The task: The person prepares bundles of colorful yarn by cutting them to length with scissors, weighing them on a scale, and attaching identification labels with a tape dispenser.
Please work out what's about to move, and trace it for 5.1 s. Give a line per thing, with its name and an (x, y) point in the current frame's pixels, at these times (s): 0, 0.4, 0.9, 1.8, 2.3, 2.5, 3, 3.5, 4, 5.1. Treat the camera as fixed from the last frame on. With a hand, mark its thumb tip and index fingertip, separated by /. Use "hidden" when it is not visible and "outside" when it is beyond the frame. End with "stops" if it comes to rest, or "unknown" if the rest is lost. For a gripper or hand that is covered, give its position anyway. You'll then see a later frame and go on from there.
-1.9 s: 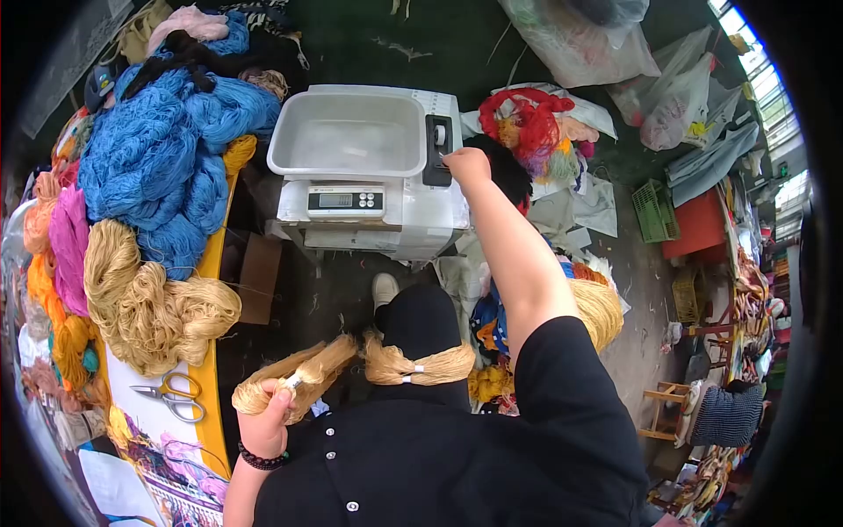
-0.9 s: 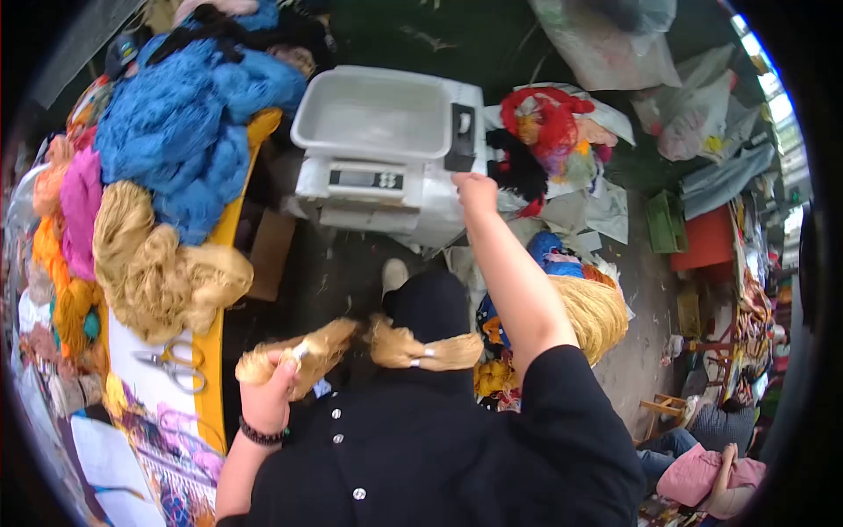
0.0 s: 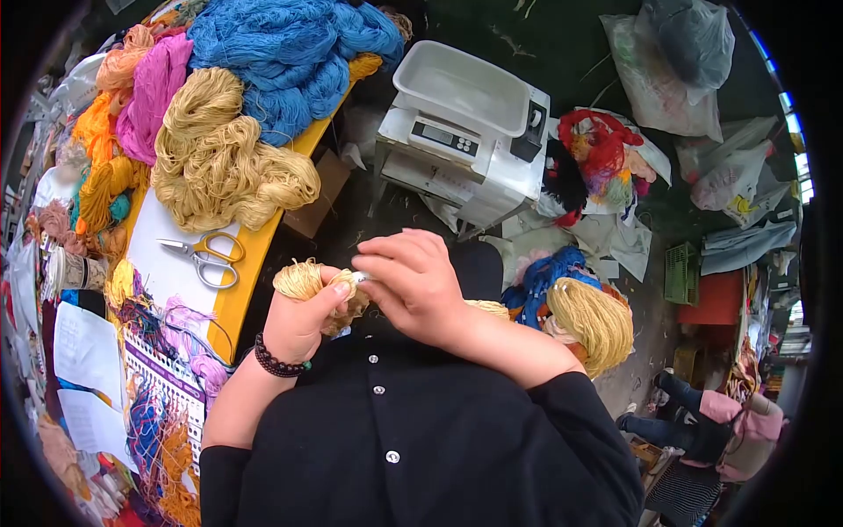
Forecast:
tan yarn bundle: (320, 285) (344, 285) (374, 304) (297, 288) (285, 273) (291, 281) (324, 315) (270, 261) (241, 270) (233, 477)
tan yarn bundle with white label: (487, 310) (487, 310) (487, 310) (628, 441) (664, 474) (619, 471) (569, 472) hidden hidden hidden
left hand: (341, 286)/(346, 286) (314, 288)/(316, 282) (304, 294)/(312, 276) (263, 233)/(282, 228) (236, 199)/(255, 189) (233, 208)/(249, 198) (278, 252)/(279, 280) (113, 125)/(80, 204) (34, 200)/(31, 207) (224, 493)/(238, 496)
right hand: (371, 287)/(367, 260) (471, 260)/(447, 235) (590, 323)/(591, 308) (661, 460)/(678, 438) (692, 493)/(702, 490) (604, 493)/(617, 491) (502, 388)/(541, 357) (372, 316)/(364, 310) (556, 251)/(557, 266) (180, 426)/(189, 435)

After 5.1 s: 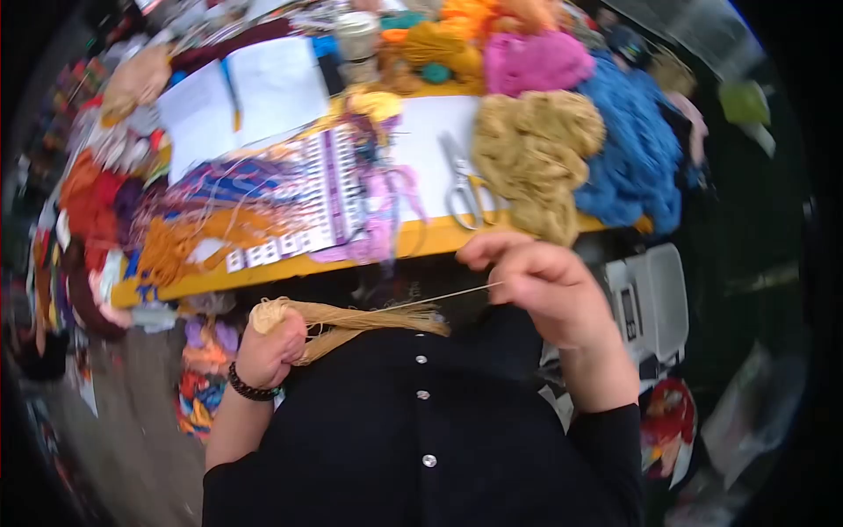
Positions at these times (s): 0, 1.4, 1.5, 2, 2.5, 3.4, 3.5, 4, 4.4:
tan yarn bundle: (323, 321) (181, 306) (181, 288) (197, 266) (202, 261) (134, 302) (151, 302) (172, 282) (176, 291)
left hand: (294, 320)/(296, 334) (167, 292)/(179, 281) (184, 273)/(198, 265) (217, 256)/(218, 251) (226, 257)/(223, 251) (97, 284)/(100, 270) (111, 286)/(117, 274) (184, 270)/(191, 244) (168, 277)/(182, 260)
right hand: (507, 285)/(498, 295) (299, 69)/(295, 65) (237, 214)/(234, 214) (228, 248)/(236, 259) (223, 249)/(237, 255) (234, 249)/(235, 241) (231, 248)/(232, 241) (185, 271)/(188, 276) (184, 239)/(183, 241)

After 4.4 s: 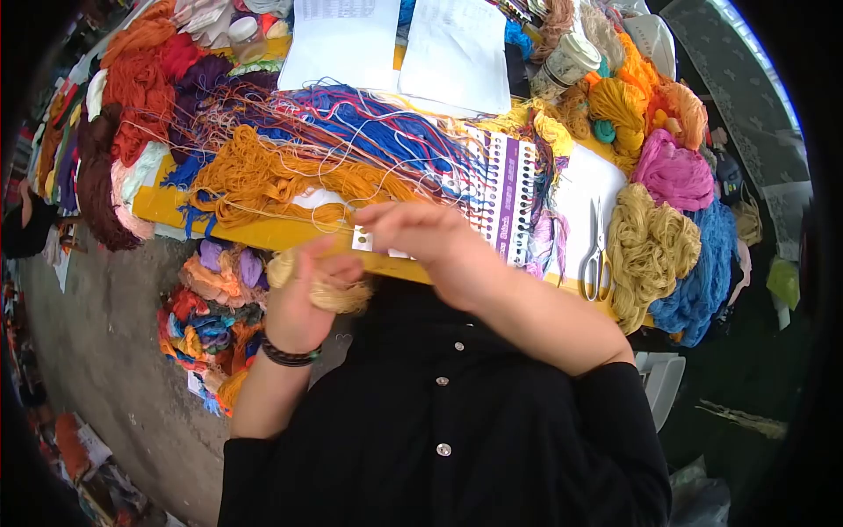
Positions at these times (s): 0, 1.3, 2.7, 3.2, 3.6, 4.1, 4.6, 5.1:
tan yarn bundle: (310, 279) (352, 229) (347, 267) (304, 289) (362, 231) (372, 234) (364, 249) (244, 231)
left hand: (298, 253)/(331, 236) (391, 239)/(386, 233) (383, 267)/(396, 229) (277, 258)/(290, 237) (399, 228)/(403, 228) (409, 238)/(402, 228) (433, 240)/(439, 218) (192, 179)/(198, 157)
right hand: (386, 230)/(374, 229) (403, 235)/(413, 240) (390, 265)/(379, 262) (701, 181)/(699, 171) (435, 238)/(437, 253) (424, 235)/(434, 251) (448, 220)/(433, 214) (434, 244)/(432, 234)

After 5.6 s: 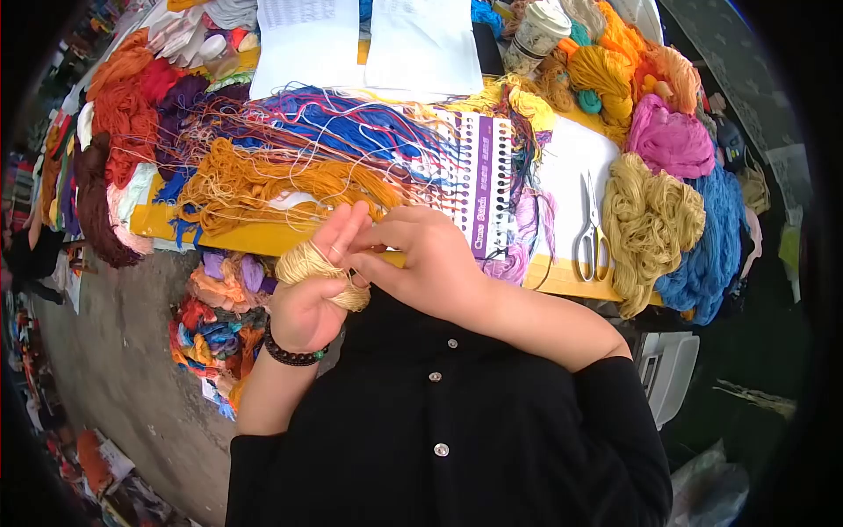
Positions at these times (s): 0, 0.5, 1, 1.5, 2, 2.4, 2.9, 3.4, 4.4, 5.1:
tan yarn bundle: (311, 267) (275, 284) (369, 215) (370, 216) (359, 210) (351, 212) (256, 249) (362, 257) (407, 223) (396, 211)
left hand: (339, 282)/(344, 206) (236, 262)/(248, 236) (409, 231)/(403, 216) (411, 228)/(403, 216) (404, 218)/(397, 203) (394, 225)/(394, 200) (216, 193)/(233, 174) (404, 262)/(412, 221) (444, 233)/(441, 224) (438, 218)/(434, 207)
right hand: (370, 263)/(370, 249) (737, 141)/(728, 134) (432, 232)/(430, 242) (433, 224)/(438, 243) (434, 222)/(434, 226) (438, 224)/(433, 219) (449, 186)/(454, 169) (397, 263)/(390, 266) (461, 233)/(459, 247) (459, 231)/(457, 228)

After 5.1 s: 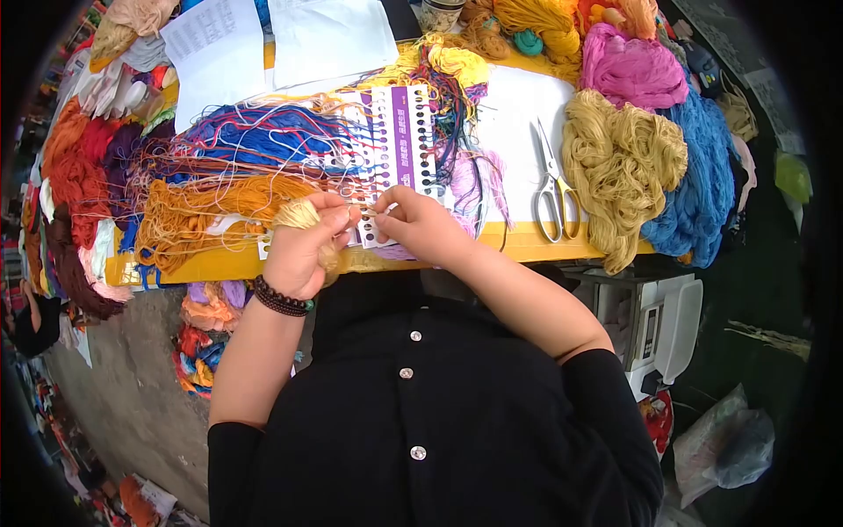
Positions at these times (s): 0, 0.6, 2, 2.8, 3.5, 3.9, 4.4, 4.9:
tan yarn bundle: (300, 217) (185, 253) (245, 290) (332, 259) (319, 222) (332, 223) (181, 254) (294, 271)
left hand: (345, 214)/(342, 201) (114, 206)/(121, 177) (197, 255)/(215, 237) (342, 216)/(362, 219) (364, 227)/(356, 213) (382, 233)/(379, 206) (109, 209)/(114, 182) (335, 270)/(345, 221)
right hand: (379, 219)/(381, 215) (375, 229)/(378, 215) (622, 126)/(611, 132) (394, 224)/(397, 224) (396, 225)/(396, 224) (401, 215)/(392, 206) (390, 233)/(388, 217) (333, 266)/(332, 277)

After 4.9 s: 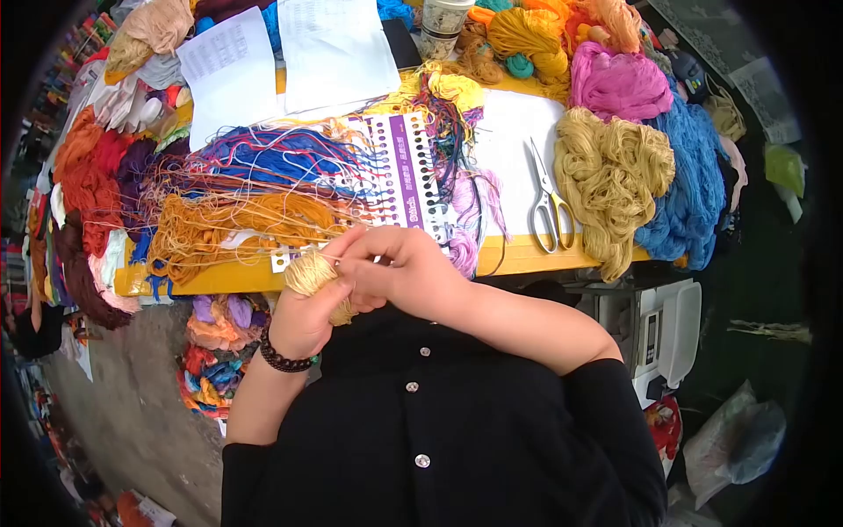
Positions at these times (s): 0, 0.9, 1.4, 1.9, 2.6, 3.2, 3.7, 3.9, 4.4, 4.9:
tan yarn bundle: (312, 274) (352, 237) (346, 235) (334, 230) (301, 288) (264, 368) (245, 427) (235, 403) (240, 389) (221, 431)
left hand: (350, 273)/(358, 230) (387, 237)/(389, 229) (390, 243)/(381, 224) (372, 238)/(376, 216) (311, 357)/(334, 379) (256, 334)/(253, 322) (227, 398)/(210, 387) (225, 386)/(208, 379) (262, 398)/(229, 366) (209, 438)/(203, 443)
right hand: (349, 268)/(347, 279) (416, 240)/(417, 253) (409, 239)/(413, 245) (414, 240)/(410, 235) (317, 348)/(277, 309) (191, 454)/(162, 412) (273, 459)/(256, 445) (251, 427)/(247, 418) (233, 375)/(241, 376) (255, 328)/(253, 324)

